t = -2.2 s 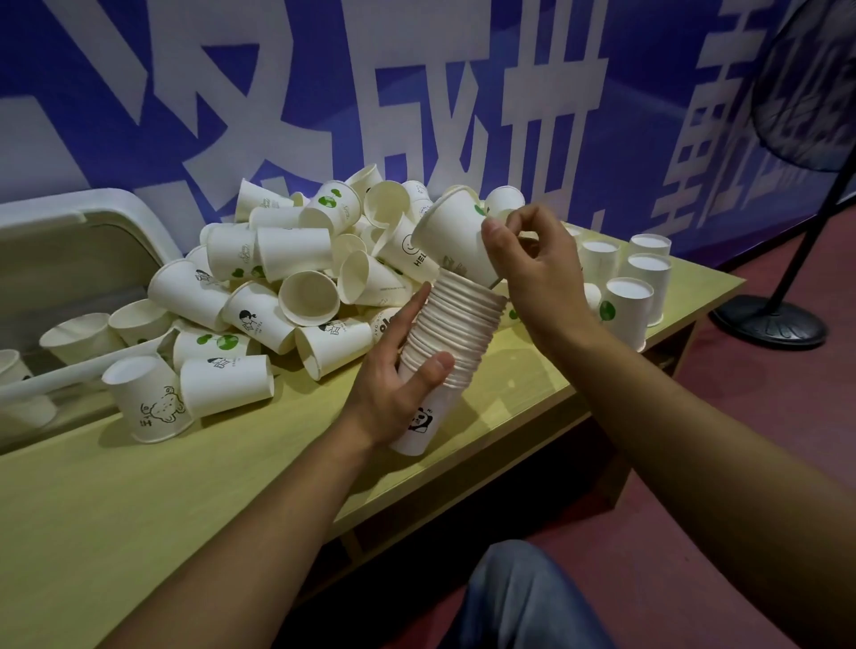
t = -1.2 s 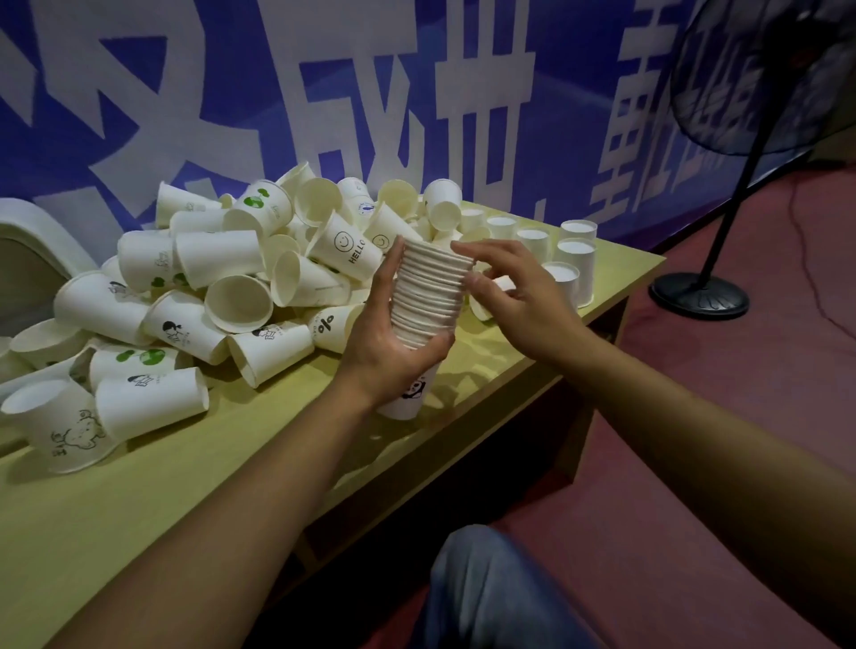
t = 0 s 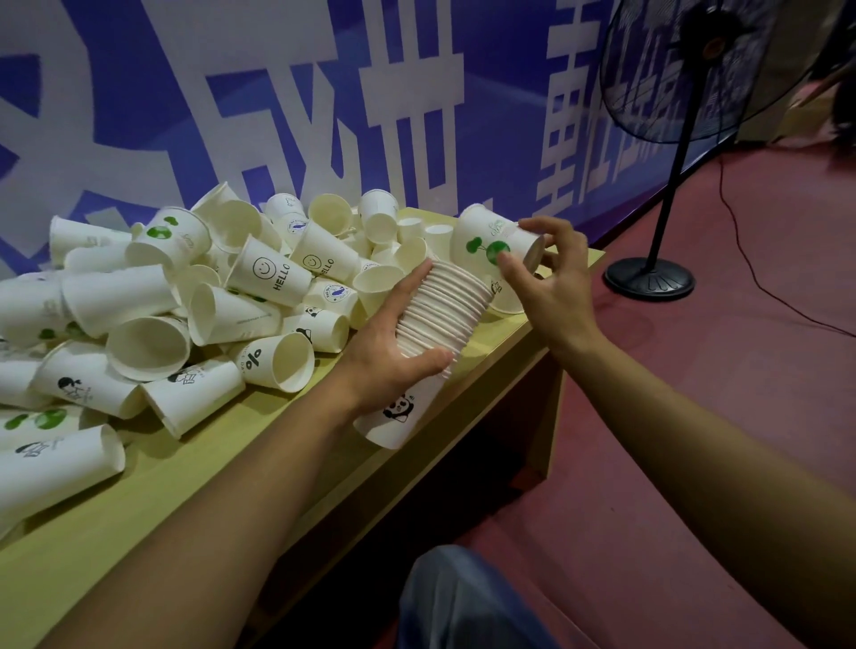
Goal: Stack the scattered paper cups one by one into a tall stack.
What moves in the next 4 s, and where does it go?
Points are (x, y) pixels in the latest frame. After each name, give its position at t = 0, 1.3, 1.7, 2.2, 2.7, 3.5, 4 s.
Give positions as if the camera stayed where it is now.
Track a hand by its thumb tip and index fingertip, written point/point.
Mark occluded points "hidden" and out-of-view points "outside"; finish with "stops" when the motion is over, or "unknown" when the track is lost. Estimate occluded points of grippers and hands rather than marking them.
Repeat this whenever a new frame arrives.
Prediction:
stack of paper cups with panda print: (425, 351) (355, 348) (333, 350) (336, 353) (356, 355) (270, 373) (208, 404)
paper cup with green leaf print: (504, 298) (504, 298) (504, 298) (426, 319) (404, 214) hidden hidden
left hand: (451, 353)/(431, 255) (390, 328)/(332, 249) (363, 331)/(305, 257) (366, 337)/(308, 257) (393, 354)/(337, 255) (337, 364)/(239, 263) (292, 378)/(193, 284)
right hand: (499, 254)/(522, 225) (436, 305)/(425, 255) (427, 328)/(410, 283) (426, 331)/(410, 296) (423, 198)/(450, 155) (328, 311)/(325, 261) (270, 339)/(269, 280)

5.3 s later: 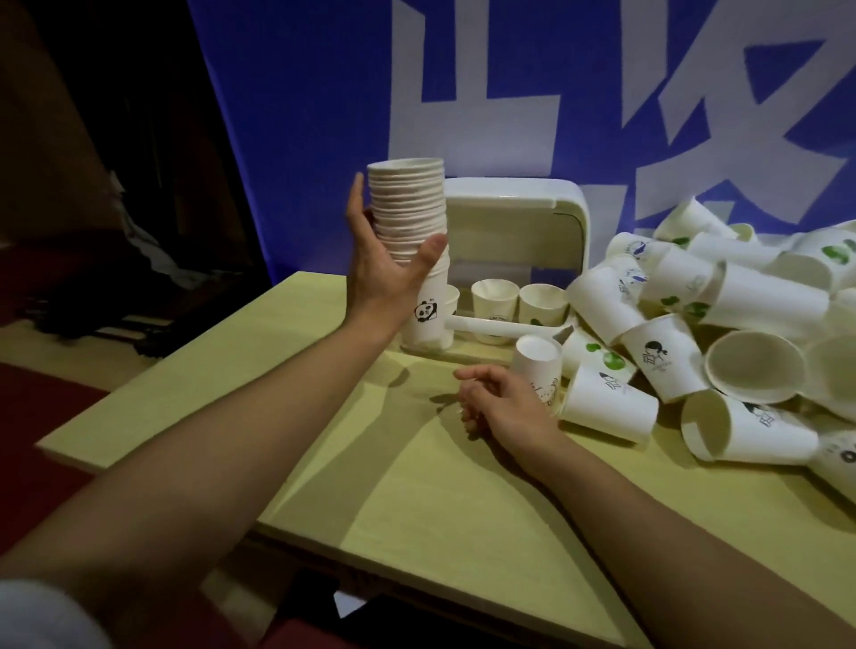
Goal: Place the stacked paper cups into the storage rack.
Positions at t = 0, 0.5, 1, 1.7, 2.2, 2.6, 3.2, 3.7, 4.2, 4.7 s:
stack of paper cups with panda print: (416, 252) (441, 212) (467, 258) (496, 251) (496, 251) (496, 251) (481, 270) (458, 266) (454, 258) (452, 258)
paper cup with green leaf print: hidden hidden hidden (454, 225) (488, 161) (511, 256) (497, 290) stops
left hand: (442, 230)/(355, 179) (451, 207)/(379, 178) (466, 272)/(412, 239) (447, 228)/(441, 224) (479, 167)/(471, 155) (517, 267)/(519, 258) (456, 228)/(445, 220) (454, 257)/(436, 222) (465, 257)/(416, 233) (465, 251)/(418, 230)
right hand: (467, 386)/(455, 379) (463, 395)/(448, 394) (463, 395)/(447, 394) (460, 399)/(446, 397) stops

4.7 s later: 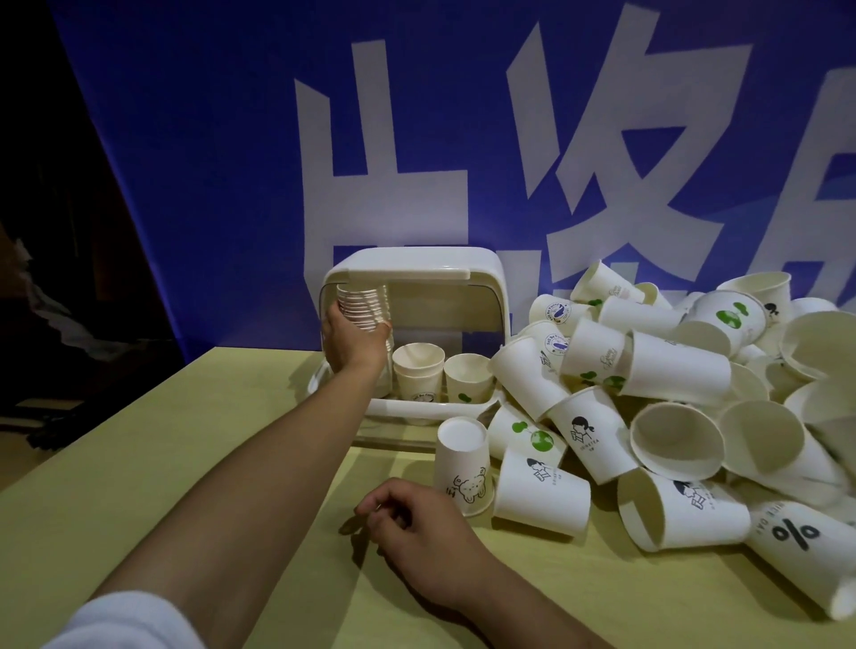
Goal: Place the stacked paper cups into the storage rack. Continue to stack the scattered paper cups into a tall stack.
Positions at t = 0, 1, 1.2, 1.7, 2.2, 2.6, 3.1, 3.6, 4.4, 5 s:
paper cup with reading girl print: (542, 494) (542, 494) (539, 497) (531, 506) (521, 512) (420, 477) (432, 486) (506, 569) outside outside
paper cup with bunny print: (463, 464) (463, 464) (463, 464) (463, 464) (463, 464) (463, 464) (528, 473) (552, 473) outside hidden
left hand: (387, 322)/(336, 302) (387, 331)/(333, 315) (407, 374)/(372, 354) (447, 466)/(463, 455) (488, 507)/(495, 449) (441, 484)/(409, 388) (447, 437)/(431, 410) (564, 562)/(519, 438) outside outside
right hand: (373, 512)/(353, 513) (403, 485)/(380, 481) (478, 461)/(469, 435) (542, 547)/(533, 469) (515, 547)/(571, 514) (489, 537)/(500, 449) (528, 503)/(557, 509) (558, 532)/(603, 519) outside outside

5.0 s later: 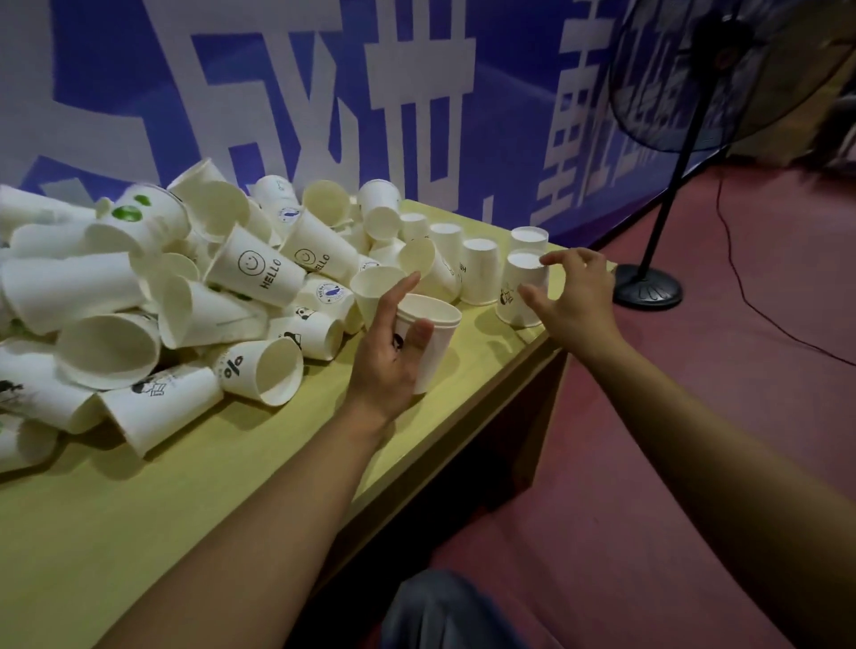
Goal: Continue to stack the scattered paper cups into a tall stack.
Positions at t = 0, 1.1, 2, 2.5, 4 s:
paper cup with reading girl print: (421, 348) (418, 372) (379, 357) (397, 366) (382, 356)
paper cup with reading girl print: (522, 288) (425, 280) hidden hidden hidden
paper cup with HELLO smiley: (479, 270) (479, 270) (475, 270) (489, 297) hidden
paper cup with reading girl print: (528, 241) (528, 241) (528, 241) (528, 241) (482, 274)
left hand: (425, 305)/(416, 269) (427, 325)/(367, 264) (385, 311)/(376, 283) (402, 319)/(398, 287) (386, 310)/(375, 283)
right hand: (521, 287)/(541, 260) (451, 270)/(477, 235) (462, 270)/(478, 243) (488, 306)/(514, 259) (475, 290)/(487, 252)

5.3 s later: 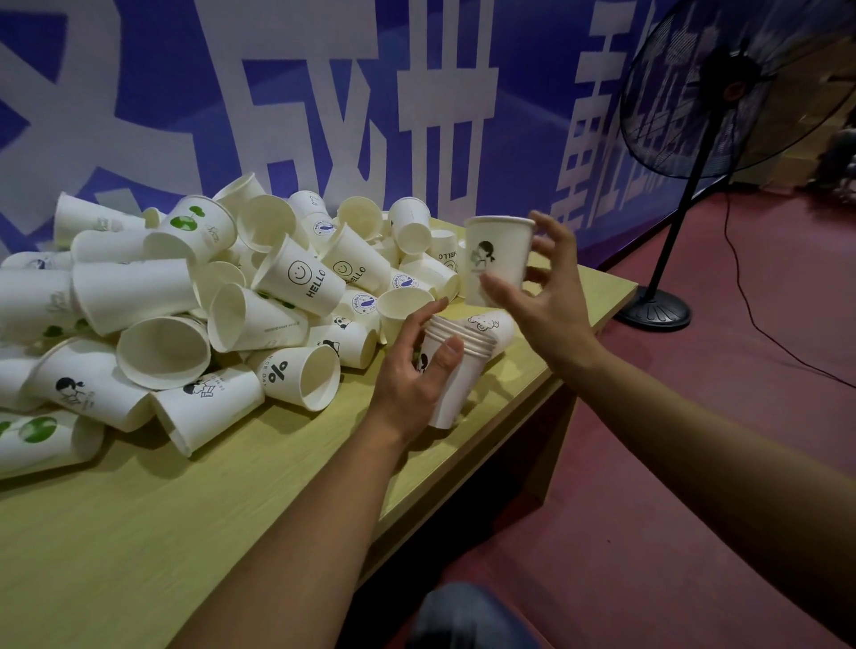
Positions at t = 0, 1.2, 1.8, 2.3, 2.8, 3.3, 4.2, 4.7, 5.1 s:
paper cup with reading girl print: (451, 379) (420, 361) (444, 374) (405, 357) (367, 342) (408, 360) (402, 358) (407, 359) (411, 366)
paper cup with line drawing: (490, 331) (485, 334) (492, 260) hidden hidden hidden hidden hidden hidden
paper cup with green leaf print: (403, 312) (403, 312) (403, 312) (403, 312) (403, 312) (466, 251) hidden hidden hidden
paper cup with reading girl print: (473, 263) (473, 263) (473, 263) (473, 263) (473, 263) (473, 263) (473, 263) (480, 281) (501, 315)
left hand: (458, 335)/(446, 296) (416, 314)/(399, 281) (448, 335)/(430, 282) (396, 309)/(361, 267) (356, 302)/(314, 273) (412, 316)/(384, 272) (405, 312)/(373, 280) (412, 316)/(383, 282) (418, 323)/(389, 284)
right hand: (484, 276)/(530, 217) (470, 349)/(468, 293) (488, 243)/(519, 201) (444, 289)/(431, 264) (411, 337)/(446, 271) (464, 237)/(500, 200) (470, 260)/(482, 236) (481, 276)/(495, 271) (497, 327)/(490, 272)

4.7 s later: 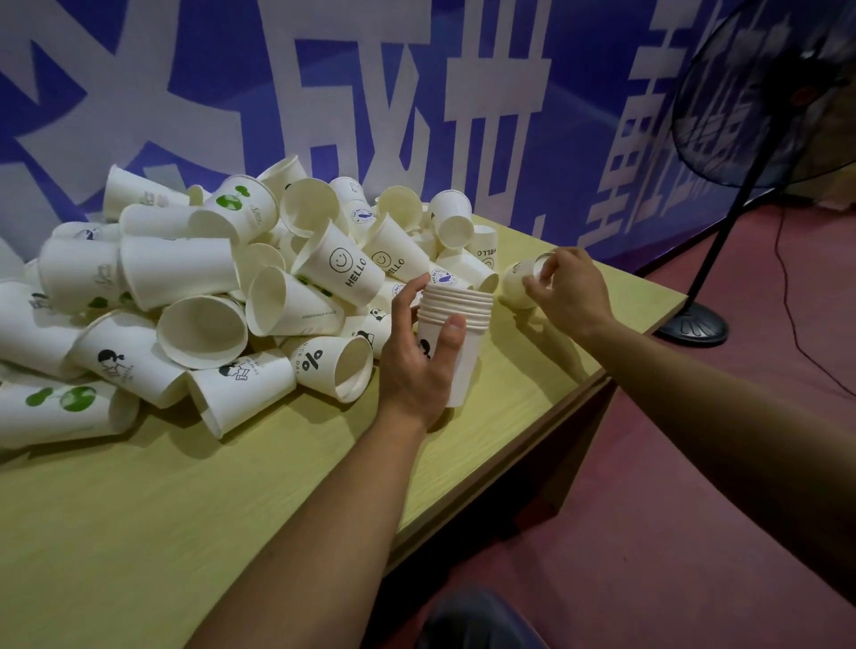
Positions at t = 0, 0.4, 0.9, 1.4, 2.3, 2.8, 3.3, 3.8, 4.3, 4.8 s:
paper cup with reading girl print: (447, 359) (452, 367) (462, 375) (427, 357) (435, 357) (454, 372) (431, 358) (430, 359) (435, 362) (447, 371)
paper cup with reading girl print: (527, 282) (548, 319) (471, 263) hidden hidden hidden hidden hidden hidden hidden
paper cup with reading girl print: (452, 218) (452, 218) (452, 218) (452, 218) (457, 209) (455, 251) hidden hidden hidden hidden
white paper cup: (469, 270) (469, 270) (469, 270) (469, 270) (469, 270) (469, 270) (469, 270) (471, 267) (501, 288) (454, 246)
left hand: (457, 315)/(427, 276) (463, 322)/(435, 279) (472, 327)/(431, 271) (434, 308)/(389, 266) (445, 309)/(402, 264) (469, 326)/(427, 266) (438, 308)/(394, 262) (437, 309)/(395, 268) (441, 315)/(398, 267) (460, 321)/(422, 268)
right hand: (524, 276)/(539, 273) (538, 331)/(533, 273) (472, 271)/(485, 213) (452, 236)/(447, 224) (453, 221)/(485, 163) (468, 280)/(466, 195) (471, 250)/(450, 253) (469, 273)/(479, 252) (496, 301)/(496, 248) (460, 258)/(473, 209)

